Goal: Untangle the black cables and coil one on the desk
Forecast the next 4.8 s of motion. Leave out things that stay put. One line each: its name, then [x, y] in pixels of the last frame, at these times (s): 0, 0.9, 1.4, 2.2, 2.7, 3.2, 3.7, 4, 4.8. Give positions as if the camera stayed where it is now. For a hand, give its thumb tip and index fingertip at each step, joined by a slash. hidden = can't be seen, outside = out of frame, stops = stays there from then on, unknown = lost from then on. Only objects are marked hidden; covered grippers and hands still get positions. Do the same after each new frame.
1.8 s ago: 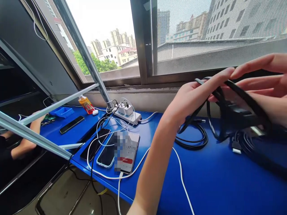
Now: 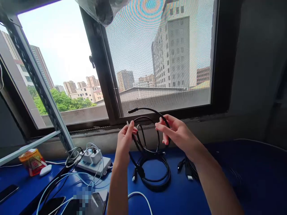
black HDMI cable: [147, 134] [135, 152] [145, 149] [152, 131] [153, 151] [155, 131] [149, 121] [164, 123] [153, 132]
left hand: [137, 119]/[135, 130] [123, 120]/[125, 132] [145, 125]/[149, 126] [115, 120]/[108, 139] [140, 132]/[136, 145] [120, 120]/[113, 139] [81, 127]/[88, 148] [108, 124]/[112, 139] [120, 122]/[131, 133]
right hand: [155, 125]/[159, 127] [157, 146]/[158, 151] [149, 138]/[148, 139] [209, 97]/[195, 107] [159, 119]/[154, 109] [169, 115]/[167, 109] [191, 109]/[188, 105] [218, 100]/[217, 98] [179, 112]/[180, 109]

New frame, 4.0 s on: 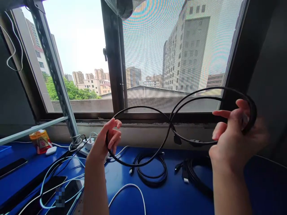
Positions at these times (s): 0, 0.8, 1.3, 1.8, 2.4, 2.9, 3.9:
black HDMI cable: [171, 122] [159, 129] [152, 120] [154, 120] [150, 118] [143, 122] [165, 119]
left hand: [116, 115]/[118, 130] [131, 115]/[139, 127] [85, 110]/[96, 117] [89, 110]/[101, 119] [117, 126]/[118, 102] [110, 111]/[105, 114] [143, 118]/[128, 115]
right hand: [231, 107]/[229, 104] [187, 114]/[188, 111] [200, 108]/[200, 115] [216, 101]/[203, 119] [209, 105]/[188, 109] [185, 111]/[175, 107] [170, 116]/[174, 107]

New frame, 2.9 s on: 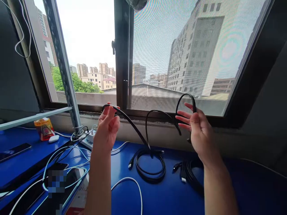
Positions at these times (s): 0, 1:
black HDMI cable: [149, 118] [171, 117]
left hand: [117, 104]/[112, 106] [148, 114]/[133, 110]
right hand: [194, 110]/[181, 107] [177, 114]/[181, 106]

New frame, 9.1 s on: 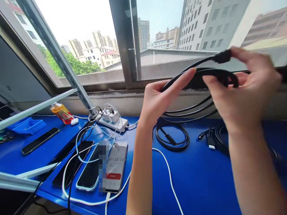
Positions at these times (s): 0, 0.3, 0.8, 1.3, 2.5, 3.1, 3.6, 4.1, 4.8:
black HDMI cable: [195, 84] [187, 88] [192, 84] [201, 90] [217, 98] [211, 101] [227, 93] [265, 76] [177, 106]
left hand: [192, 74]/[167, 100] [190, 66]/[164, 100] [188, 55]/[156, 99] [199, 49]/[158, 97] [191, 70]/[166, 96] [187, 77]/[165, 99] [208, 82]/[191, 98] [236, 77]/[213, 105] [168, 98]/[165, 109]
right hand: [201, 74]/[221, 50] [200, 73]/[213, 55] [205, 69]/[212, 52] [220, 67]/[265, 16] unknown

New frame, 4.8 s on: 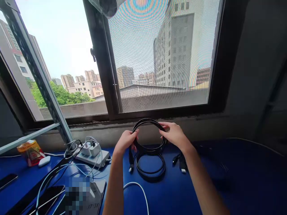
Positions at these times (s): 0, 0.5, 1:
black HDMI cable: [148, 136] [148, 158] [149, 160]
left hand: [141, 130]/[138, 140] [138, 156]/[134, 150] [139, 155]/[135, 151]
right hand: [160, 131]/[156, 124] [152, 144]/[153, 145] [155, 146]/[156, 146]

